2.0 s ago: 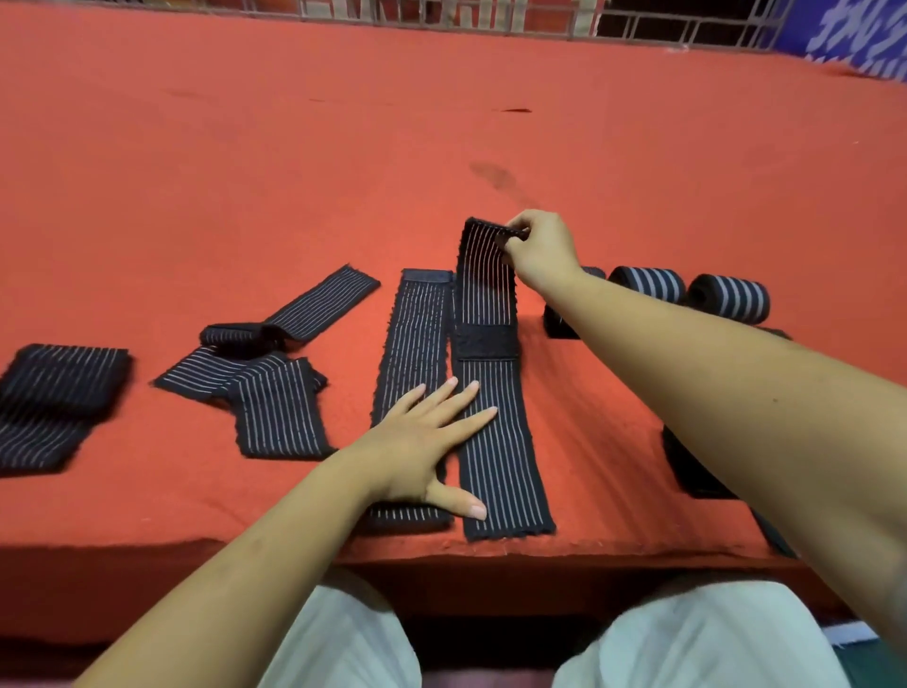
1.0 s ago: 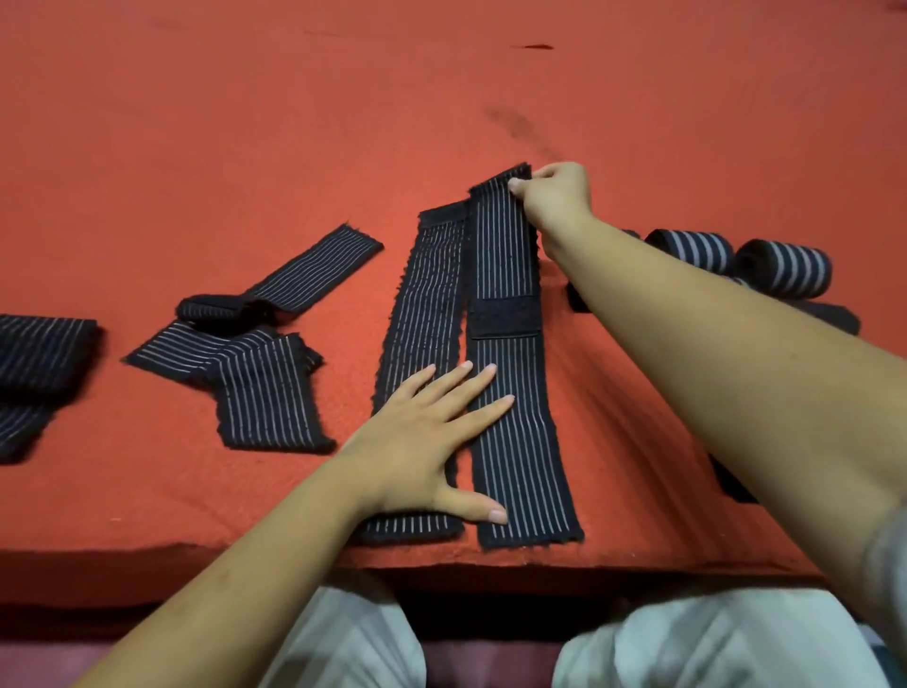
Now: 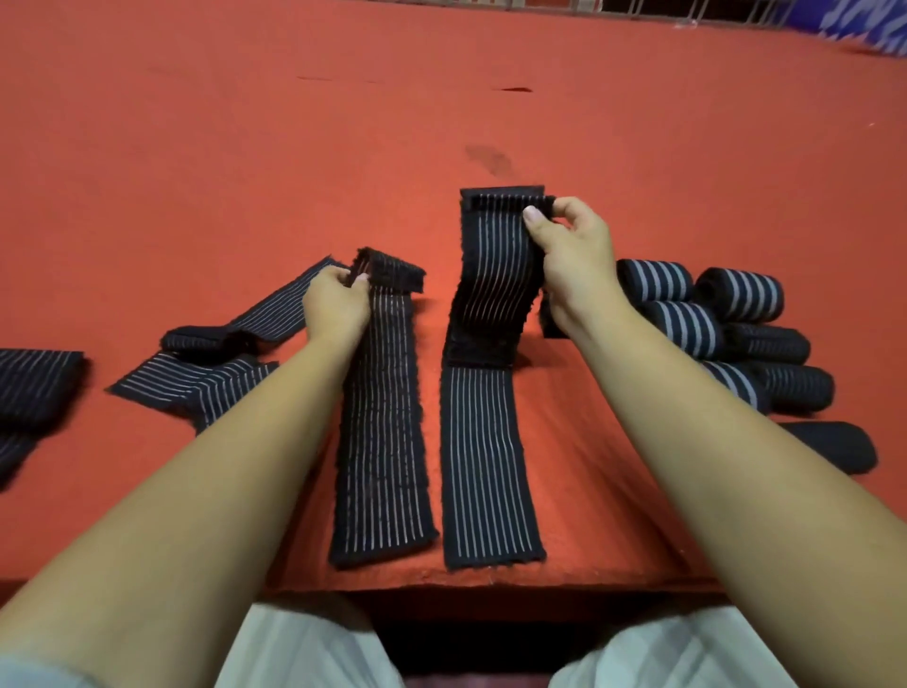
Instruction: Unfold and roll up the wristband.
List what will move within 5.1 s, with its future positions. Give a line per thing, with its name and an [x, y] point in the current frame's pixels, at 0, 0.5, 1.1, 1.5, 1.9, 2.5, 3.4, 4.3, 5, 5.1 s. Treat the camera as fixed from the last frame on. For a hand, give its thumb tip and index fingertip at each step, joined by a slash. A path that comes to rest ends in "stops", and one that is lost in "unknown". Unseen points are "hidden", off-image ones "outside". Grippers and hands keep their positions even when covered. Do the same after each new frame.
black pinstriped wristband with velcro patch: [479, 369] [476, 387] [475, 385] [475, 385] [474, 382] [474, 385] [473, 384] [468, 360] [465, 330] [462, 326]
left hand: [362, 279]/[352, 284] [427, 262]/[441, 265] [425, 266]/[436, 264] [441, 262]/[455, 265] [444, 262]/[453, 258] [456, 279]/[465, 265] [457, 280]/[460, 261] [458, 268]/[462, 279] [459, 272]/[465, 268] [461, 284]/[469, 266]
right hand: [523, 215]/[521, 216] [487, 271]/[495, 258] [486, 254]/[487, 249] [494, 256]/[500, 271] [482, 265]/[475, 254] [484, 277]/[482, 261] [473, 271]/[471, 260] [469, 285]/[474, 267] [463, 276]/[467, 258] [471, 268]/[470, 257]

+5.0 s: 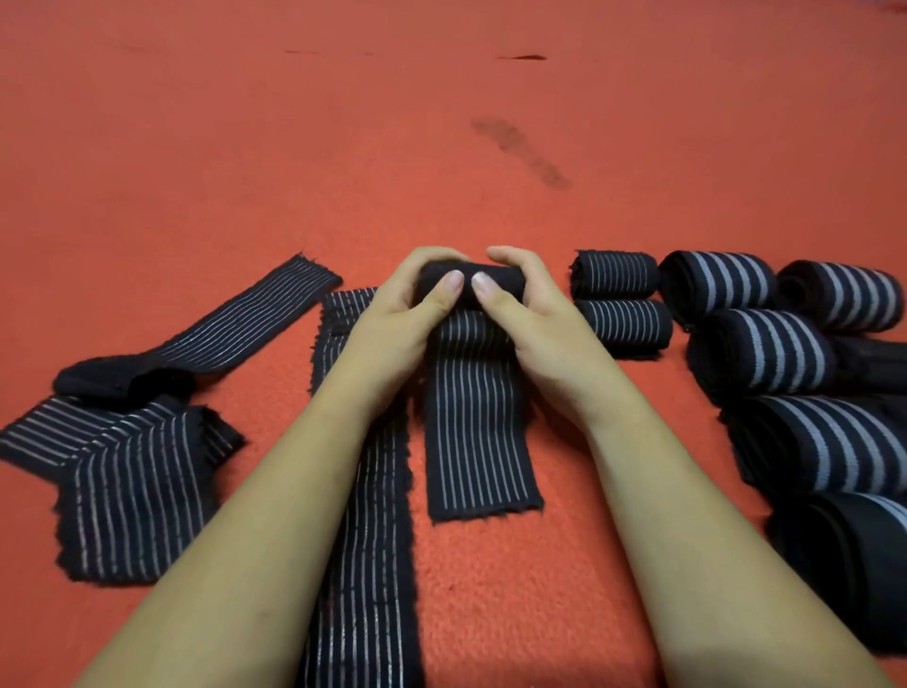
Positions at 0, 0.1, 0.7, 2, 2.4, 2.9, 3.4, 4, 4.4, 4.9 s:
black pinstriped wristband with velcro patch: [472, 355] [469, 349] [475, 322] [477, 287] [578, 352] [646, 385] [653, 402] stops
black pinstriped wristband with velcro patch: [138, 491] [138, 491] [138, 491] [138, 491] [138, 491] [138, 491] [138, 491] [126, 504] [106, 443] [231, 425]
left hand: [463, 277]/[472, 270] [466, 293]/[476, 267] [471, 294]/[476, 264] [465, 282]/[471, 270] [544, 377]/[557, 328] [612, 409]/[603, 353] [283, 356]/[281, 346] [123, 473]/[116, 472] [42, 382]/outside [150, 365]/[45, 405]
right hand: [469, 282]/[475, 256] [480, 270]/[478, 255] [486, 260]/[480, 267] [481, 296]/[488, 272] [586, 358]/[592, 321] [654, 399]/[655, 348] [449, 376]/[463, 334] [133, 514]/[161, 523] [275, 393]/[285, 387] [419, 416]/[385, 377]

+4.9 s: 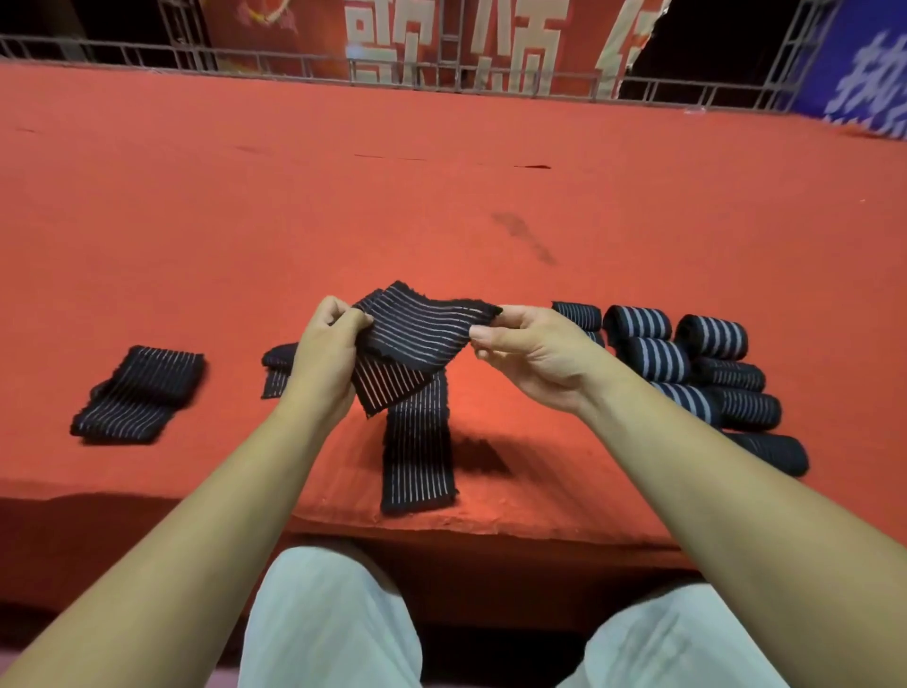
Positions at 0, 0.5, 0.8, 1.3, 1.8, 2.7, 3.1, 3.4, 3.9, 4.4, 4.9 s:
black pinstriped wristband with end tab: [418, 426] [418, 426] [418, 426] [418, 426] [418, 426] [420, 362] [414, 333] [429, 268] [423, 363] [435, 360] [445, 358]
black pinstriped wristband with velcro patch: [411, 333] [430, 406] [455, 354] [449, 341] [418, 378] [415, 428] [417, 430] [414, 393] [423, 370] [435, 365] [445, 361]
left hand: [367, 322]/[350, 326] [384, 373]/[382, 336] [406, 388]/[399, 379] [407, 412]/[401, 415] [425, 472]/[372, 466] [417, 340]/[414, 334] [392, 259]/[391, 265] [415, 248]/[417, 256] [425, 215]/[443, 236] [444, 209]/[454, 225] [437, 209]/[451, 191]
right hand: [470, 331]/[460, 320] [503, 324]/[499, 311] [556, 303]/[557, 296] [518, 260]/[520, 261] [465, 290]/[463, 283] [428, 385]/[402, 374] [427, 380]/[414, 378] [445, 306]/[442, 296] [464, 247]/[474, 259] [484, 227]/[475, 225] [488, 215]/[482, 200]

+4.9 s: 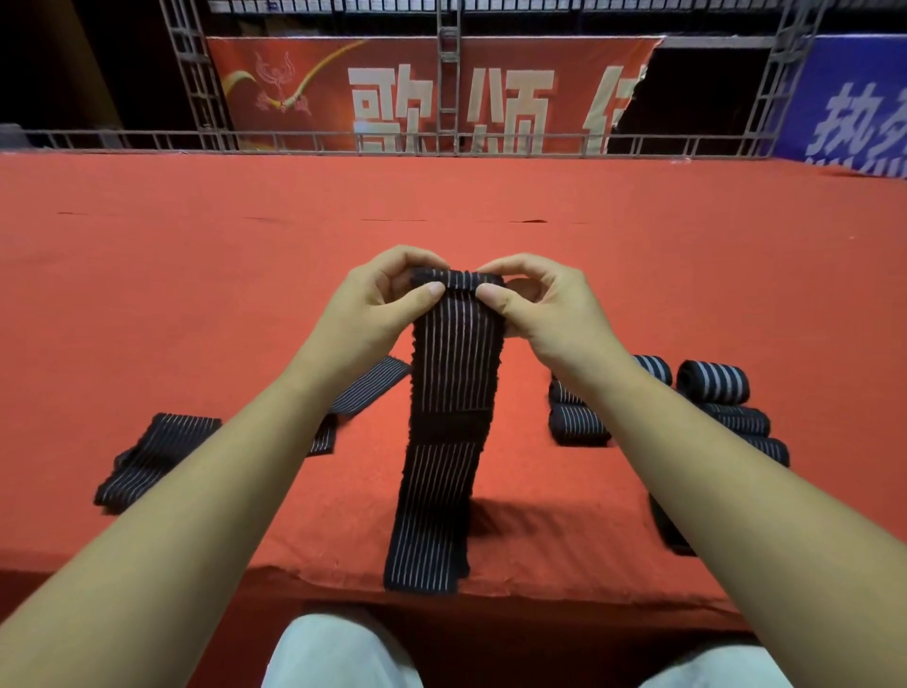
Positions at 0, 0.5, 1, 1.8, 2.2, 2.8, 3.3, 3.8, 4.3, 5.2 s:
black pinstriped wristband with end tab: [448, 423] [452, 412] [466, 401] [484, 392] [481, 372] [497, 412] [510, 419] [517, 421] [533, 433] [578, 442]
black pinstriped wristband with velcro patch: [448, 427] [452, 417] [465, 404] [488, 406] [482, 376] [499, 415] [511, 421] [518, 424] [534, 436] [578, 442]
left hand: [436, 288]/[447, 272] [449, 285]/[455, 272] [449, 271]/[462, 284] [468, 288]/[483, 264] [475, 300]/[483, 316] [489, 361]/[495, 345] [498, 370]/[501, 369] [504, 378]/[504, 382] [510, 409]/[522, 411] [562, 458]/[565, 432]
right hand: [482, 291]/[476, 279] [483, 291]/[487, 271] [485, 300]/[484, 276] [491, 281]/[484, 279] [502, 293]/[490, 302] [524, 334]/[511, 342] [523, 361]/[519, 359] [525, 391]/[520, 375] [537, 411]/[536, 393] [593, 454]/[590, 430]

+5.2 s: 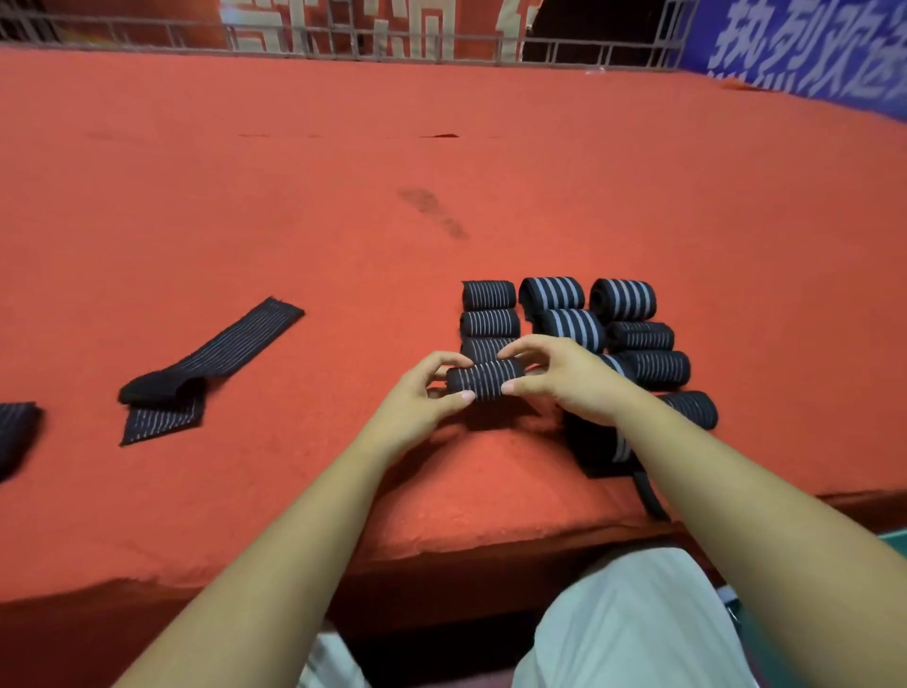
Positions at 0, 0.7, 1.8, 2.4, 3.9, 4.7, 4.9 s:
black pinstriped wristband with end tab: [485, 379] [490, 393] [477, 397] stops
black pinstriped wristband with velcro patch: [485, 379] [490, 393] [477, 397] stops
black pinstriped wristband with end tab: [196, 372] [196, 372] [185, 364] [302, 383] [377, 437] [339, 444] [339, 444]
black pinstriped wristband with velcro patch: [16, 433] [16, 433] [16, 433] [16, 433] [16, 433] outside outside
left hand: [472, 397]/[473, 368] [366, 371]/[367, 362] [167, 385]/[154, 360] [313, 411]/[322, 365] [354, 464]/[355, 433] outside outside
right hand: [503, 389]/[501, 363] [462, 352]/[460, 332] [227, 402]/[223, 380] [377, 266]/[393, 261] [388, 315]/[383, 315] [116, 439]/[122, 417] [21, 496]/[31, 461]

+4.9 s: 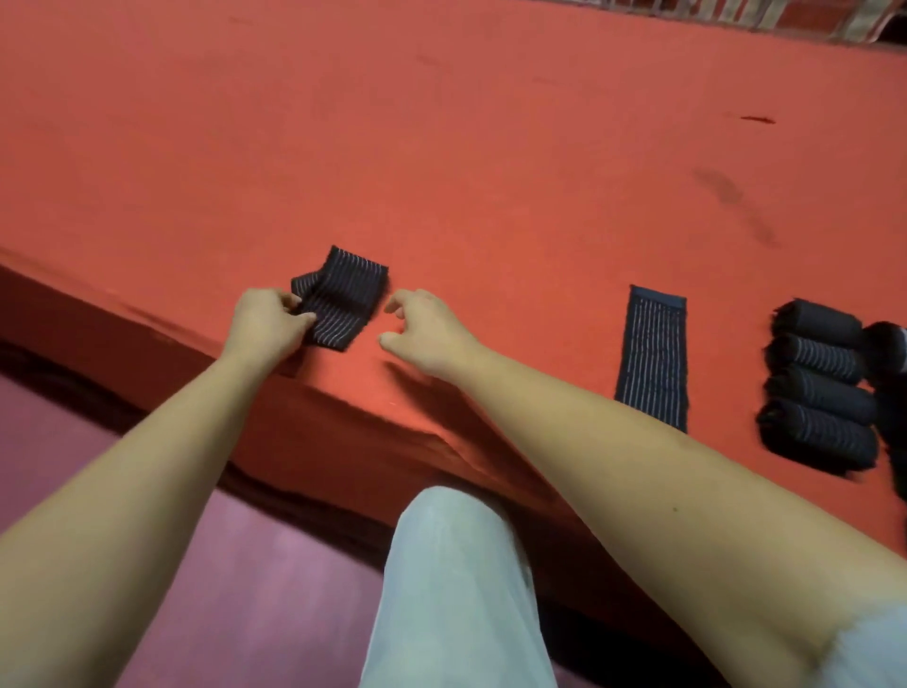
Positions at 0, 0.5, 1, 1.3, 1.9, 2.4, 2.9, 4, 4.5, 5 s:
black pinstriped wristband with end tab: [652, 390] [652, 390] [652, 390] [652, 390] [652, 390] [652, 390] [652, 390] [652, 390] [674, 399] [692, 447]
black pinstriped wristband with velcro patch: [340, 296] [429, 286] [580, 309] [652, 350] [637, 385] [697, 365] [671, 377] [629, 414] [657, 389] [683, 435]
left hand: [313, 314]/[296, 306] [413, 263]/[407, 264] [570, 296]/[552, 295] [683, 360]/[668, 261] [659, 410]/[662, 386] [631, 472]/[642, 468] [631, 483]/[590, 439] [641, 488]/[645, 404] [647, 466]/[642, 406] [709, 404]/[721, 399]
right hand: [387, 338]/[392, 314] [465, 298]/[460, 304] [613, 332]/[621, 321] [689, 334]/[697, 307] [790, 257]/[800, 255] [831, 232]/[832, 221] [769, 259]/[757, 240] [652, 294]/[676, 298] [697, 279]/[709, 270] [747, 436]/[759, 422]

